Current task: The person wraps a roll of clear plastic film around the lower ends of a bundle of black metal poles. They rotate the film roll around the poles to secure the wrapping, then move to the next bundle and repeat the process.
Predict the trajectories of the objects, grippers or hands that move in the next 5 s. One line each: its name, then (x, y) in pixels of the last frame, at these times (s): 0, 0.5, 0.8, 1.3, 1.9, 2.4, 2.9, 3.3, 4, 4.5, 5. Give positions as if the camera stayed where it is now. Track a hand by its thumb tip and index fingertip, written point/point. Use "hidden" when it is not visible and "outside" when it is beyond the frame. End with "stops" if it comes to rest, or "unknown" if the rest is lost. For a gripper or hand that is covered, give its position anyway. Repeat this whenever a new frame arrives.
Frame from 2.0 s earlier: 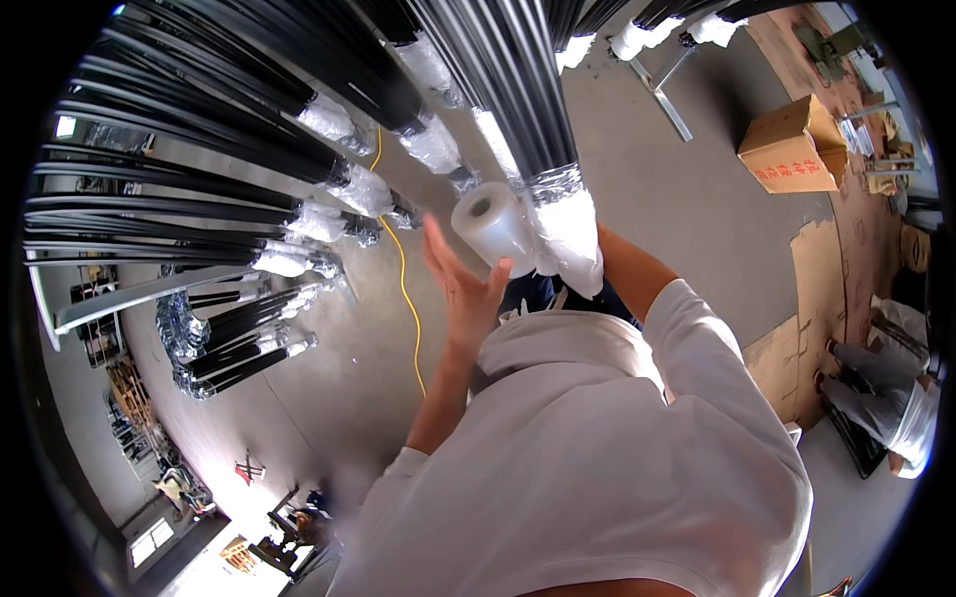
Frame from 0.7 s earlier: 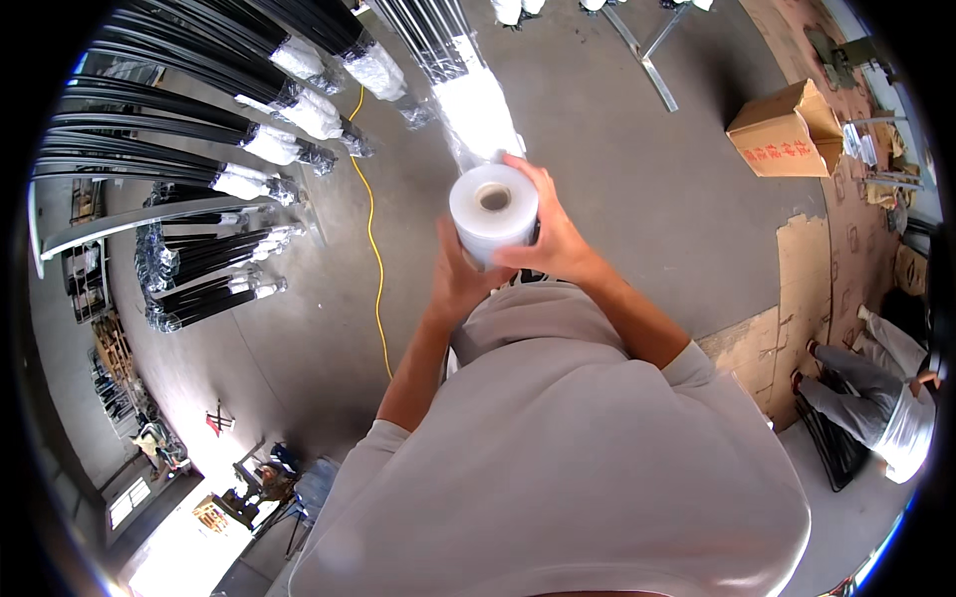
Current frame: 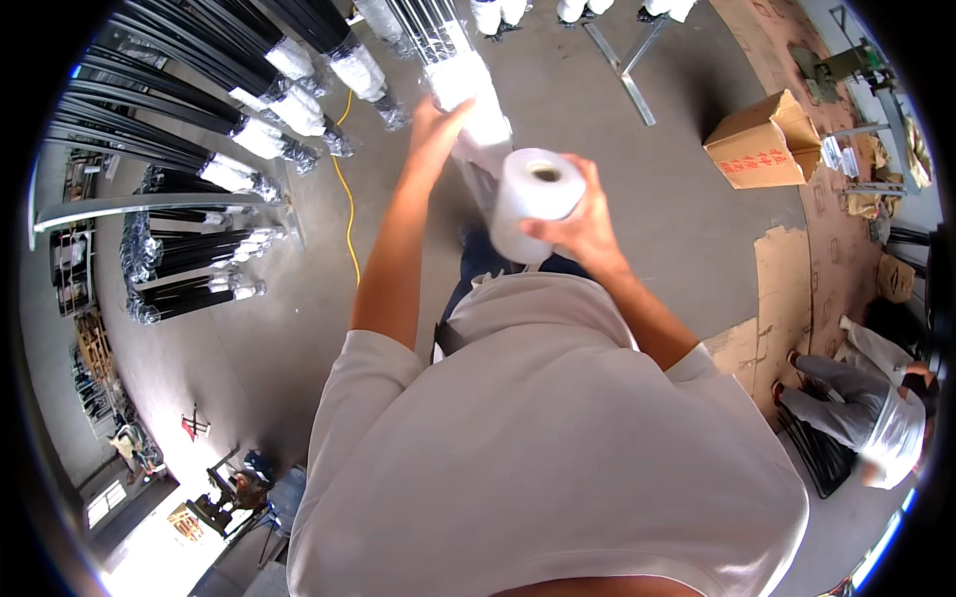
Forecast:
roll of clear plastic film: (535, 203) (488, 190) (465, 184) (431, 176) (427, 235) (515, 235) (586, 164) (419, 257) (469, 284) (503, 299) (445, 258)
bundle of black metal poles: (457, 78) (454, 85) (440, 77) (440, 77) (433, 84) (450, 77) (468, 78) (415, 98) (415, 98) (452, 78) (470, 91)
left hand: (475, 98)/(464, 83) (476, 121)/(464, 108) (448, 152)/(415, 121) (462, 195)/(422, 173) (445, 259)/(416, 225) (468, 254)/(456, 204) (464, 153)/(484, 144) (404, 243)/(356, 223) (504, 322)/(443, 295) (473, 178)/(461, 157) (495, 219)/(500, 207)
right hand: (523, 220)/(563, 158) (463, 127)/(444, 122) (453, 148)/(436, 146) (482, 143)/(463, 148) (475, 175)/(471, 146) (509, 275)/(518, 204) (587, 163)/(579, 156) (434, 232)/(412, 228) (550, 228)/(536, 203) (488, 322)/(523, 266) (476, 220)/(453, 219)

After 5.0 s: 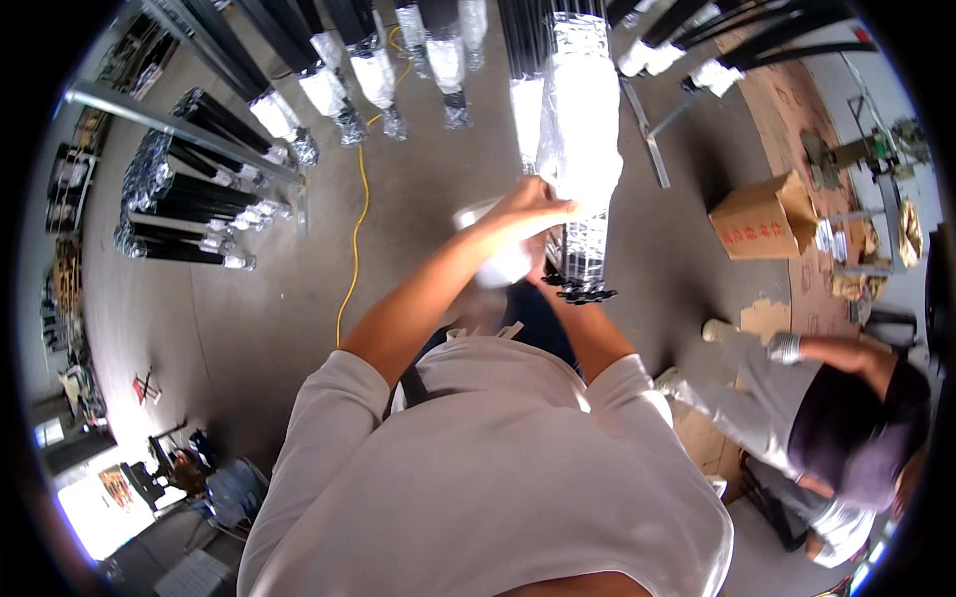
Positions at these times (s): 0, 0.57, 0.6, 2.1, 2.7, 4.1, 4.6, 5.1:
roll of clear plastic film: (496, 251) (474, 281) (473, 276) (580, 291) (593, 283) (660, 286) (513, 246) (514, 247)
bundle of black metal poles: (583, 97) (568, 83) (568, 83) (568, 83) (568, 83) (586, 67) (563, 82) (523, 81)
left hand: (588, 207)/(581, 204) (454, 283)/(419, 256) (459, 297)/(426, 270) (554, 316)/(558, 263) (441, 134)/(423, 101) (592, 217)/(582, 211) (579, 225)/(564, 219) (532, 260)/(483, 218)
right hand: (536, 220)/(512, 215) (502, 247)/(451, 269) (504, 248)/(454, 265) (578, 308)/(591, 261) (609, 289)/(603, 249) (682, 286)/(664, 259) (568, 224)/(550, 226) (568, 220)/(562, 228)

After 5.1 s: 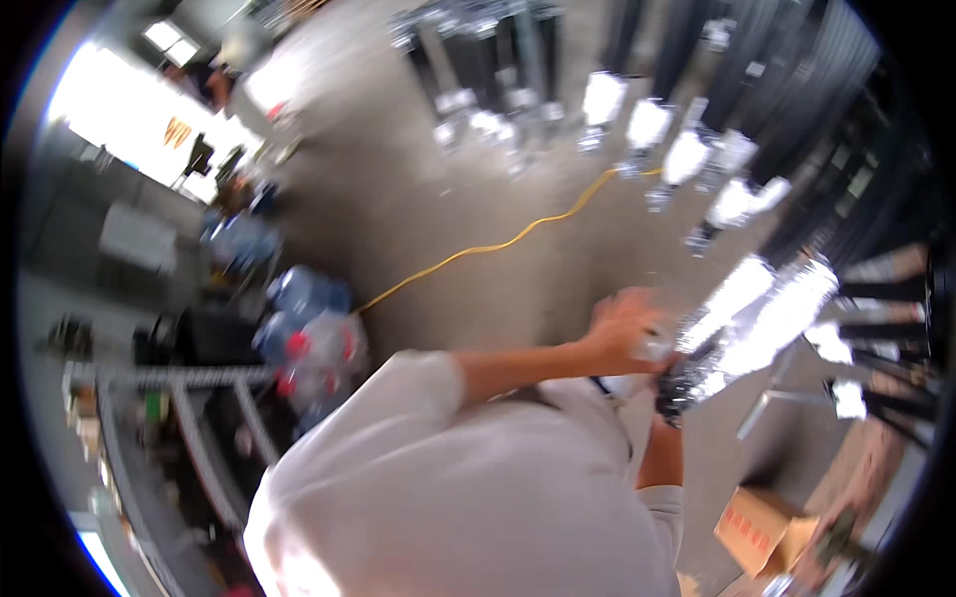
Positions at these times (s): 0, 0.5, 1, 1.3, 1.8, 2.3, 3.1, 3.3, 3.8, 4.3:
roll of clear plastic film: (645, 355) (619, 349) (603, 352) (603, 371) (630, 363) (714, 404) (650, 374) (650, 373) (655, 386) (645, 395)
bundle of black metal poles: (799, 291) (799, 291) (799, 291) (771, 281) (769, 280) (773, 287) (780, 275) (785, 278) (781, 285) (776, 291)
left hand: (652, 374)/(656, 318) (617, 377)/(634, 340) (594, 357)/(618, 339) (586, 385)/(617, 357) (614, 387)/(639, 361) (684, 321)/(690, 348) (645, 366)/(680, 343) (651, 367)/(683, 353) (659, 366)/(678, 353) (657, 362)/(674, 352)
right hand: (687, 378)/(677, 379) (652, 359)/(642, 336) (643, 330)/(630, 295) (664, 324)/(645, 326) (598, 381)/(668, 359) (677, 426)/(752, 401) (660, 358)/(648, 326) (663, 362)/(662, 328) (651, 400)/(666, 376) (625, 406)/(665, 387)

